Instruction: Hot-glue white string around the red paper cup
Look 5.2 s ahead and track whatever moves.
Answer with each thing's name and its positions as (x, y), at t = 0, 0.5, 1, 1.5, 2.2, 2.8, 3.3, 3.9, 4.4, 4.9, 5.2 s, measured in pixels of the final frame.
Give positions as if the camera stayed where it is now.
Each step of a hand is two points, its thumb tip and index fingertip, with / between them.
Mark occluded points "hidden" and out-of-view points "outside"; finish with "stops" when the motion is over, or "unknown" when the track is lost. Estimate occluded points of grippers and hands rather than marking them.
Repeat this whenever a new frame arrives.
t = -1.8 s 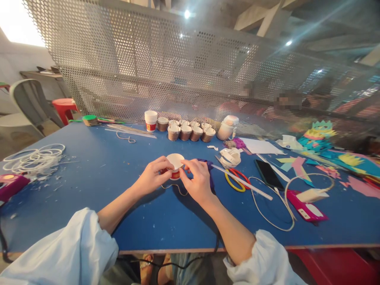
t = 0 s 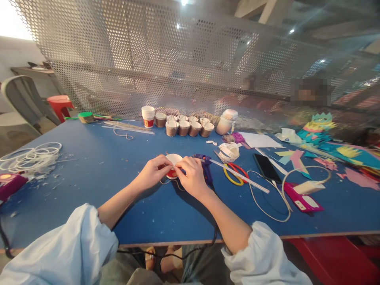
red paper cup: (173, 165) (172, 167) (170, 165) (171, 162) (166, 157) (167, 156) (168, 157) (170, 159) (172, 159) stops
purple hot glue gun: (204, 161) (204, 161) (204, 161) (204, 161) (204, 161) (204, 161) (202, 162) (197, 166) (191, 173) (189, 175) (189, 175)
left hand: (172, 166)/(173, 170) (170, 163)/(174, 164) (162, 164)/(170, 160) (169, 166)/(172, 165) (162, 155)/(164, 155) (164, 157)/(162, 159) (163, 160)/(164, 158) (164, 161)/(168, 159) (170, 163)/(169, 162) stops
right hand: (175, 166)/(175, 170) (175, 166)/(175, 168) (183, 161)/(180, 160) (181, 164)/(177, 161) (182, 163)/(179, 162) (218, 177)/(220, 181) (201, 165)/(200, 162) (193, 172)/(195, 175) (188, 178)/(190, 179) stops

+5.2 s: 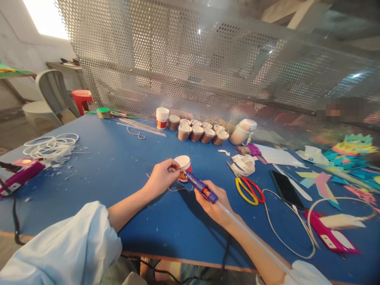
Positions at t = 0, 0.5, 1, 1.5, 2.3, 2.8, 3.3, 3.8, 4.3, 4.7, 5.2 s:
purple hot glue gun: (201, 187) (201, 187) (201, 187) (205, 187) (204, 187) (205, 187) (203, 188) (201, 188) (203, 188) (209, 184) (211, 182)
right hand: (196, 191)/(198, 191) (197, 190)/(197, 190) (198, 190)/(199, 190) (201, 190)/(201, 189) (200, 191)/(200, 190) (201, 190)/(202, 189) (200, 191)/(200, 189) (199, 191)/(198, 189) (200, 190)/(200, 190) (203, 187)/(204, 190) (204, 184)/(208, 191)

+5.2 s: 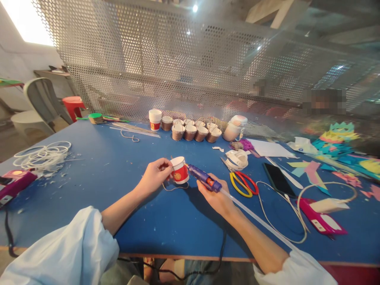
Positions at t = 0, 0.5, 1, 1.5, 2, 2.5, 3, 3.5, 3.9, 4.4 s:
red paper cup: (179, 170) (180, 172) (180, 173) (180, 172) (180, 171) (170, 158) (171, 158) (173, 158) stops
piece of white string: (176, 188) (176, 188) (176, 188) (176, 189) (176, 188) (172, 189) (168, 189) stops
purple hot glue gun: (204, 178) (207, 174) (208, 174) (202, 181) (208, 167) stops
left hand: (172, 168)/(172, 169) (173, 167)/(172, 168) (172, 167)/(172, 168) (174, 168)/(173, 170) (172, 166)/(171, 168) (162, 159)/(163, 160) (165, 161)/(166, 161) (169, 165)/(170, 166) stops
right hand: (198, 181)/(203, 187) (201, 179)/(203, 185) (201, 177)/(207, 189) (195, 184)/(201, 190) (203, 169)/(204, 174) (211, 179)/(216, 179) (175, 173)/(177, 173) (171, 170)/(175, 168) (172, 170)/(177, 169) (172, 173)/(177, 174)

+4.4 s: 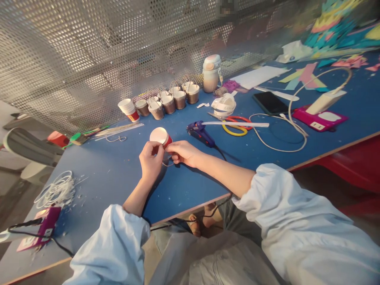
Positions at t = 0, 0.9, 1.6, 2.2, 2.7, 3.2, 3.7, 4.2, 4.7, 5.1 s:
right hand: (164, 151)/(169, 150) (167, 146)/(168, 147) (170, 142)/(170, 145) (171, 142)/(170, 145) (170, 142)/(169, 144) (170, 144)/(166, 144) stops

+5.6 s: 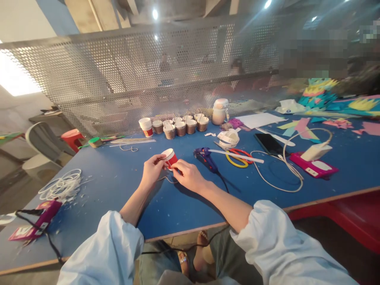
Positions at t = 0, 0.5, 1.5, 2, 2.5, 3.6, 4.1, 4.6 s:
red paper cup: (170, 159) (170, 161) (172, 168) (168, 163) (152, 158) (190, 165) (188, 161) (187, 161)
piece of white string: (169, 180) (173, 182) (176, 183) (172, 183) (170, 175) (185, 180) (187, 178) (187, 178)
purple hot glue gun: (204, 156) (204, 156) (204, 156) (204, 156) (204, 156) (207, 157) (217, 150) (215, 169)
left hand: (165, 161)/(166, 157) (168, 161)/(169, 161) (173, 165)/(173, 166) (166, 167)/(166, 168) (155, 163)/(152, 164) (185, 166)/(185, 169) (183, 164)/(185, 165) (187, 165)/(185, 166)
right hand: (174, 169)/(171, 170) (177, 162)/(175, 162) (178, 161)/(177, 163) (179, 158)/(178, 158) (215, 177)/(210, 177) (206, 162)/(209, 160) (216, 160)/(212, 160) (210, 173)/(213, 175)

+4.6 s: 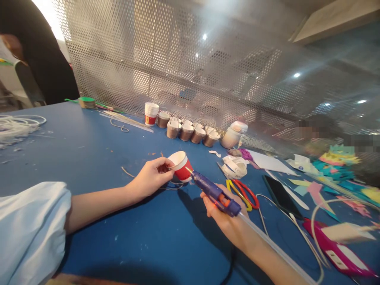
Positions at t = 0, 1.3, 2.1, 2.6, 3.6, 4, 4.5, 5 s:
red paper cup: (180, 166) (181, 170) (182, 172) (183, 172) (183, 178) stops
purple hot glue gun: (215, 194) (212, 195) (209, 197) (209, 198) (212, 197) (213, 197) (210, 201) (205, 202)
left hand: (177, 171)/(175, 172) (180, 169)/(180, 168) (179, 175)/(179, 175) (179, 175)/(179, 176) (180, 176)/(181, 174) (180, 177)/(183, 174) stops
right hand: (204, 197)/(206, 200) (203, 199)/(205, 200) (203, 199)/(203, 203) (203, 201)/(205, 207) (205, 200)/(204, 205) (206, 199)/(205, 206) (203, 202)/(207, 211) (200, 205)/(203, 214)

